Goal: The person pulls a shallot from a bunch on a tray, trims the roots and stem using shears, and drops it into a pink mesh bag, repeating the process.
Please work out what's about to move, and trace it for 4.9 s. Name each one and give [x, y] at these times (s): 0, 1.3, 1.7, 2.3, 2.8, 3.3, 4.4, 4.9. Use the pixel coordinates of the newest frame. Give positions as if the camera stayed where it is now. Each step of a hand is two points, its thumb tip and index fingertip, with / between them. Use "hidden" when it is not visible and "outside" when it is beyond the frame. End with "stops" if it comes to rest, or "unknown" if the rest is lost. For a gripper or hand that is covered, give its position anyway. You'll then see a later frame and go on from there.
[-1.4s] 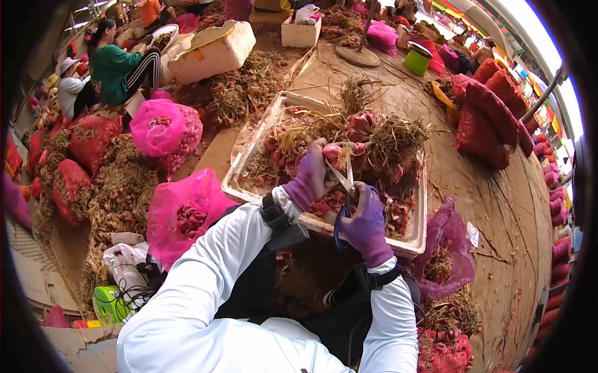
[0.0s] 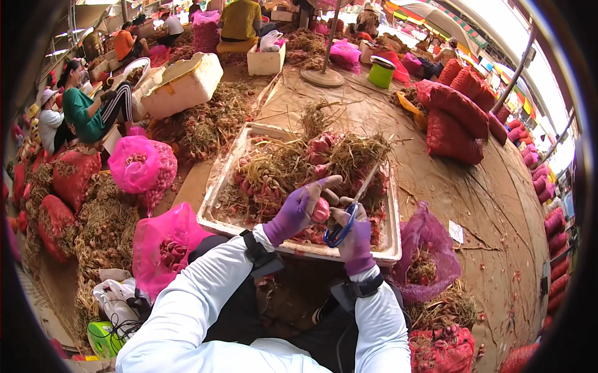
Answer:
blue-handled shears: [353, 207] [351, 203] [360, 209] [347, 197] [347, 202] [352, 199] [366, 198] [361, 197]
pink shallot: [320, 210] [333, 203] [332, 204] [330, 206] [328, 208] [324, 208] [325, 201] [327, 202]
left hand: [316, 183]/[335, 181] [322, 193]/[335, 192] [333, 209]/[340, 199] [324, 202]/[328, 197] [322, 199]/[329, 198] [322, 193]/[328, 190] [321, 194]/[320, 187] [330, 216]/[332, 189]
right hand: [337, 208]/[343, 198] [335, 203]/[346, 192] [344, 210]/[352, 194] [330, 207]/[338, 192] [333, 209]/[341, 193] [333, 205]/[343, 192] [347, 199]/[355, 188] [341, 201]/[350, 191]

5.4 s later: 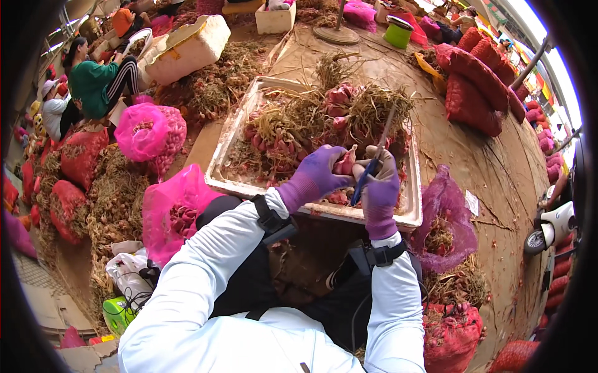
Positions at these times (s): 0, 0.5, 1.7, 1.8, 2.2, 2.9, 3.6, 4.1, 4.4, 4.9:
blue-handled shears: [376, 159] [372, 163] [362, 167] [360, 166] [375, 161] [340, 177] [335, 178] [339, 178] [338, 179] [382, 163]
pink shallot: [345, 165] [341, 152] [343, 165] [344, 165] [337, 153] [325, 126] [329, 127] [330, 129] [330, 134] [351, 151]
left hand: [353, 179]/[346, 151] [345, 165]/[344, 139] [347, 171]/[355, 148] [347, 172]/[356, 148] [345, 157]/[350, 145] [312, 120]/[326, 108] [317, 124]/[329, 112] [319, 126]/[332, 115] [319, 127]/[333, 119] [344, 155]/[354, 135]
right hand: [357, 165]/[370, 150] [348, 162]/[365, 149] [354, 170]/[363, 155] [352, 171]/[360, 156] [358, 164]/[369, 150] [351, 169]/[322, 178] [358, 167]/[314, 180] [359, 169]/[320, 178] [353, 170]/[320, 182] [355, 162]/[373, 147]

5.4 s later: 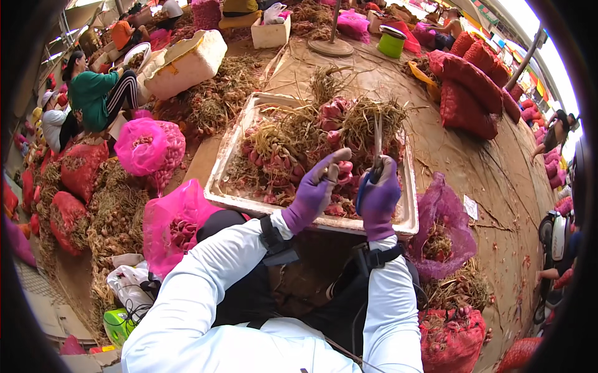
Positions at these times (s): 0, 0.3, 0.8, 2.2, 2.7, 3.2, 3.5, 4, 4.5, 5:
blue-handled shears: [376, 168] [364, 173] [367, 174] [350, 179] [360, 180] [380, 166] [361, 167] [351, 169] [343, 176] [340, 176]
pink shallot: [344, 170] [342, 170] [344, 175] [324, 168] [332, 184] [176, 202] hidden hidden hidden hidden
left hand: [335, 166]/[346, 153] [331, 162]/[345, 154] [340, 174]/[352, 160] [313, 149]/[324, 168] [330, 161]/[329, 186] [176, 186]/[176, 205] [181, 219]/[177, 217] outside outside outside
right hand: [364, 174]/[376, 160] [346, 176]/[360, 163] [346, 179]/[354, 166] [331, 187]/[347, 167] [345, 186]/[352, 167] [366, 163]/[376, 154] [348, 165]/[357, 158] [337, 169]/[346, 162] [326, 176]/[338, 171] [326, 179]/[338, 170]

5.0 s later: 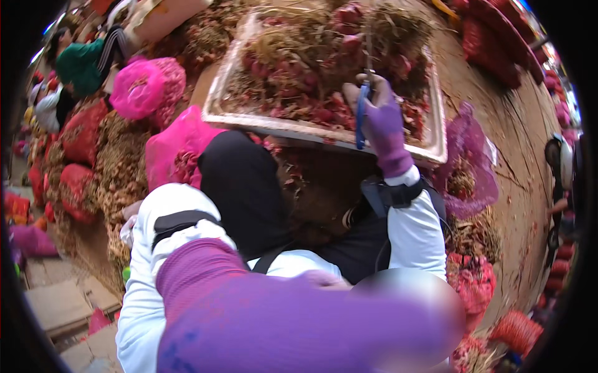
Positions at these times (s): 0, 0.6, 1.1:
blue-handled shears: [365, 86] [373, 88] [350, 80]
right hand: [348, 88]/[362, 80] [353, 87]/[363, 82] [329, 83]/[344, 76]

